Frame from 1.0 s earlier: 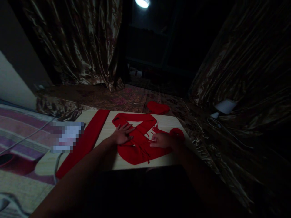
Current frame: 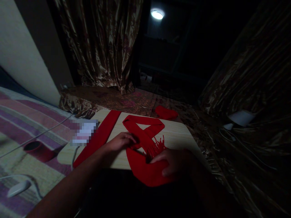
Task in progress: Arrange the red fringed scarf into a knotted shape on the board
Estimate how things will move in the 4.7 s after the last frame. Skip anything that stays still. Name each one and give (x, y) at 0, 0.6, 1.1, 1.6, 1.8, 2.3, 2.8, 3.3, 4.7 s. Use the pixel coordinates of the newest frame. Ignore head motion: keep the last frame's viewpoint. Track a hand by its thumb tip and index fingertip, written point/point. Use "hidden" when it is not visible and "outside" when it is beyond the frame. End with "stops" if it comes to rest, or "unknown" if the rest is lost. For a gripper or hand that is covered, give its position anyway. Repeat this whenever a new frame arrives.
red fringed scarf: (145, 144) (142, 148) (142, 143) (149, 135) (150, 134) (151, 133) (152, 134) (149, 134) (154, 135)
left hand: (130, 144)/(136, 144) (123, 150)/(124, 151) (126, 141)/(122, 141) (141, 132)/(141, 129) (141, 137)/(142, 131) (141, 140)/(142, 132) (141, 139)/(143, 130) (139, 138)/(140, 130) (139, 139)/(141, 131)
right hand: (164, 177)/(151, 166) (155, 160)/(153, 157) (157, 144)/(155, 141) (170, 130)/(171, 130) (167, 133)/(168, 131) (176, 138)/(174, 138) (154, 158)/(159, 159) (159, 134)/(158, 129) unknown

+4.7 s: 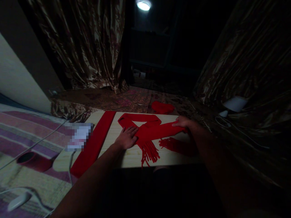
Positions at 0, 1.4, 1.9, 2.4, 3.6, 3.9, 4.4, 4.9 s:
red fringed scarf: (151, 131) (149, 130) (149, 129) (143, 132) (150, 133) (151, 133) (151, 133) (148, 131)

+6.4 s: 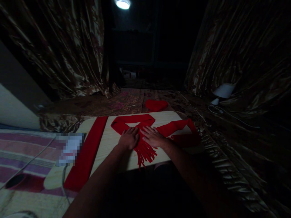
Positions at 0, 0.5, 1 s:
right hand: (143, 138)/(140, 130) (143, 138)/(141, 129) (149, 137)/(147, 129)

